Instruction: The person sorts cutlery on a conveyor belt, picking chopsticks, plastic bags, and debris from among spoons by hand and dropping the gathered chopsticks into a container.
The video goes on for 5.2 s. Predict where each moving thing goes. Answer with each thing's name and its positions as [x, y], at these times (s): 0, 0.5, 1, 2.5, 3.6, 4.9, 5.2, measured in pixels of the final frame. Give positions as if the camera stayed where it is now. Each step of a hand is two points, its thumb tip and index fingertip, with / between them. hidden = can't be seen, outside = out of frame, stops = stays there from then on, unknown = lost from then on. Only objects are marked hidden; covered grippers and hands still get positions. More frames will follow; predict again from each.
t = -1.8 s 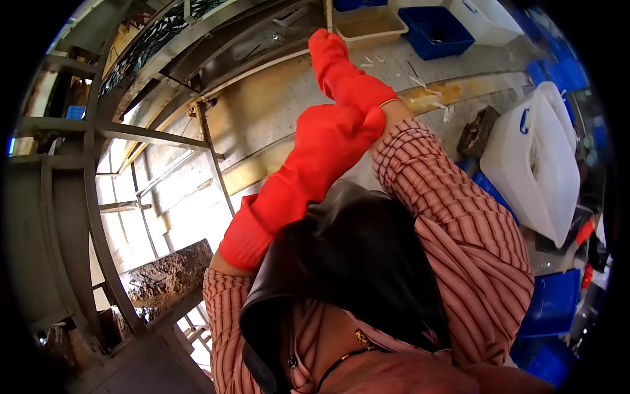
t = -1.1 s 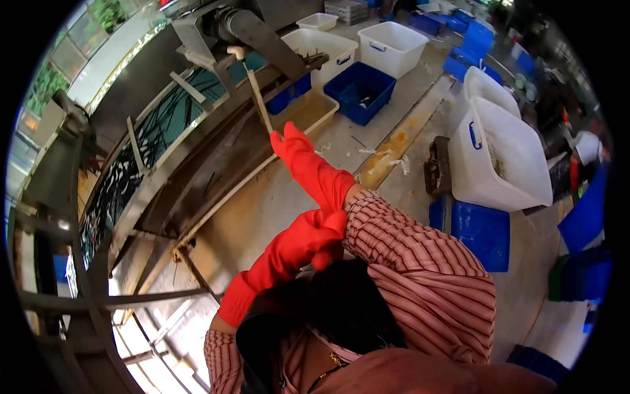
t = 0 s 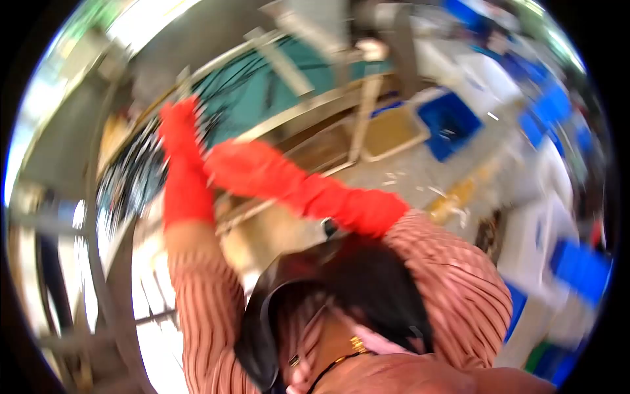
bundle of black chopsticks: hidden hidden [161, 154] [165, 155] [141, 117] [165, 123] [190, 104]
left hand: [184, 96]/[193, 96] [163, 134]/[178, 137] [160, 130]/[173, 134] [154, 166]/[152, 179] [134, 121]/[137, 116] [171, 140]/[165, 130] [168, 152]/[161, 146]
right hand: [223, 183]/[214, 167] [190, 205]/[197, 192] [174, 178]/[179, 180] [166, 131]/[180, 116] [139, 123]/[141, 115] [155, 117]/[154, 113] [185, 81]/[187, 74]

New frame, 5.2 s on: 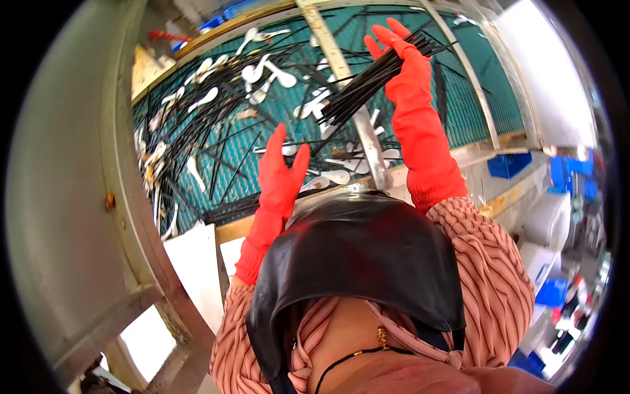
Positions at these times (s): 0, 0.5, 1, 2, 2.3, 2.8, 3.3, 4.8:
bundle of black chopsticks: [374, 79] [480, 124] [524, 184] [551, 166] hidden hidden hidden hidden
bundle of black chopsticks: [440, 94] [440, 94] [440, 94] [440, 94] [440, 94] [440, 94] [375, 91] [371, 72]
handful of black chopsticks: hidden hidden hidden hidden hidden [215, 106] [215, 106] [246, 93]
left hand: [308, 151]/[285, 131] [325, 164]/[316, 148] [462, 157]/[463, 134] [444, 155]/[446, 142] [452, 165]/[456, 144] [426, 153]/[422, 130] [239, 172]/[212, 183] [281, 85]/[247, 70]
right hand: [397, 42]/[390, 24] [522, 125]/[524, 112] [544, 196]/[546, 191] [542, 176]/[547, 169] [520, 183]/[512, 175] [458, 102]/[464, 91] [378, 76]/[394, 61] [369, 74]/[383, 62]

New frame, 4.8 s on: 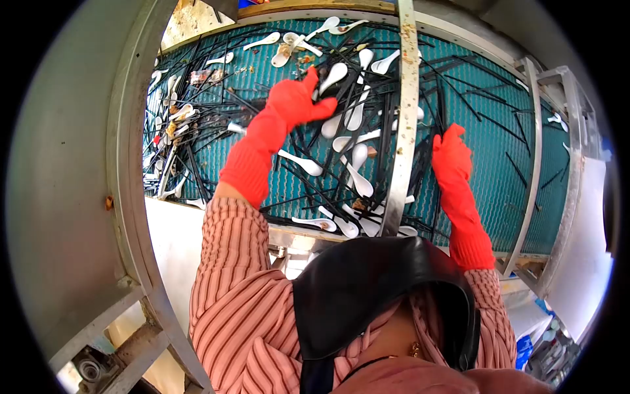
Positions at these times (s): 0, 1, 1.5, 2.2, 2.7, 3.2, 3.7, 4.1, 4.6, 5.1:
bundle of black chopsticks: [440, 133] [432, 136] [441, 135] [497, 163] [480, 172] [511, 199] [493, 179] [481, 194] [477, 191] [474, 187]
handful of black chopsticks: [295, 97] [336, 109] [337, 129] [456, 145] hidden hidden hidden hidden hidden hidden
few black chopsticks: hidden hidden hidden [383, 120] [383, 120] [383, 120] [357, 82] [336, 122] hidden hidden
left hand: [336, 108]/[308, 69] [360, 127]/[354, 103] [368, 150]/[375, 152] [476, 161]/[479, 160] [469, 190]/[471, 180] [365, 95]/[339, 79] [349, 90]/[326, 77] [324, 120]/[319, 117] [453, 205]/[451, 195] [453, 207]/[469, 185]
right hand: [437, 136]/[458, 131] [434, 162]/[453, 155] [446, 158]/[458, 159] [480, 172]/[476, 157] [461, 172]/[472, 148] [516, 182]/[522, 163] [483, 169]/[486, 152] [489, 176]/[488, 154] [488, 183]/[483, 164] [477, 170]/[478, 153]

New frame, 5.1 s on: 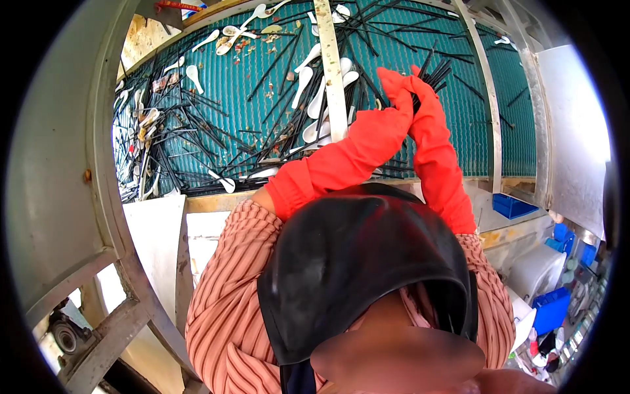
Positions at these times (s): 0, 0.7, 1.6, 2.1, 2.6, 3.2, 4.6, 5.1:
bundle of black chopsticks: [415, 98] [430, 100] [417, 114] [411, 130] [446, 132] [489, 184] [590, 215] [562, 229]
white soup spoon: [302, 84] [305, 77] [373, 62] [418, 106] [366, 84] [440, 144] stops
left hand: [397, 119]/[402, 91] [328, 102]/[303, 75] [385, 91]/[394, 82] [423, 119]/[422, 123] [405, 104]/[389, 90] [420, 169]/[421, 133] [430, 159]/[424, 143] [436, 166]/[428, 153]
right hand: [409, 79]/[408, 67] [428, 75]/[431, 55] [444, 82]/[436, 60] [443, 101]/[431, 85] [488, 118]/[490, 108] [523, 192]/[528, 187] [598, 236]/[595, 235] [567, 255]/[568, 245]

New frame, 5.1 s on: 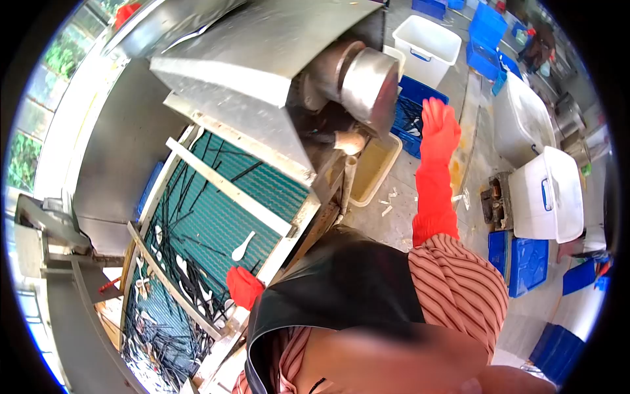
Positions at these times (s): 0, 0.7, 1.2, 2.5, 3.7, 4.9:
white soup spoon: hidden [181, 269] [181, 269] [173, 236] [213, 239] hidden
handful of black chopsticks: [194, 284] [194, 284] [188, 278] [202, 249] [193, 285] [188, 316]
thin bundle of black chopsticks: hidden hidden hidden [168, 203] [153, 235] [197, 248]
left hand: [242, 271]/[233, 270] [224, 282]/[201, 277] [193, 270]/[175, 290] [213, 262]/[197, 262] [187, 277]/[195, 272] [182, 307]/[187, 299]
right hand: [452, 111]/[440, 104] [297, 195]/[298, 199] [224, 248]/[227, 229] [171, 225]/[178, 219] [154, 233]/[147, 219] [217, 247]/[208, 236]

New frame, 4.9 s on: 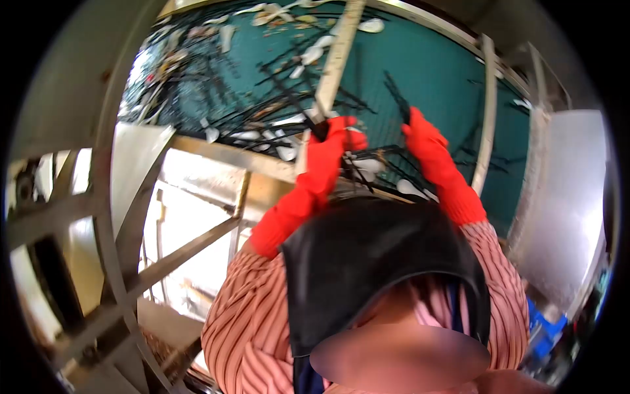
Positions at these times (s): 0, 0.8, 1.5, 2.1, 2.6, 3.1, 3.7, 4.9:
handful of black chopsticks: [320, 128] [362, 125] hidden hidden hidden hidden hidden hidden
thin bundle of black chopsticks: [402, 103] [428, 146] [424, 93] [398, 103] [327, 48] [327, 55] [325, 51] [348, 75]
loose bunch of black chopsticks: hidden [189, 96] [189, 96] [183, 88] [255, 66] [260, 74] [260, 74] hidden
black chopsticks with crumpled plastic wrapper: hidden hidden hidden [199, 35] [199, 35] [203, 40] [216, 47] [263, 48]
left hand: [343, 122]/[350, 121] [381, 119]/[389, 127] [415, 131]/[405, 123] [182, 88]/[170, 104] [242, 72]/[243, 62] [191, 37]/[184, 32] [204, 46]/[200, 45] [245, 78]/[230, 69]
right hand: [406, 127]/[412, 110] [413, 130]/[417, 138] [401, 91]/[391, 73] [383, 99]/[381, 91] [337, 69]/[330, 56] [331, 63]/[330, 57] [330, 67]/[330, 52] [344, 95]/[342, 83]

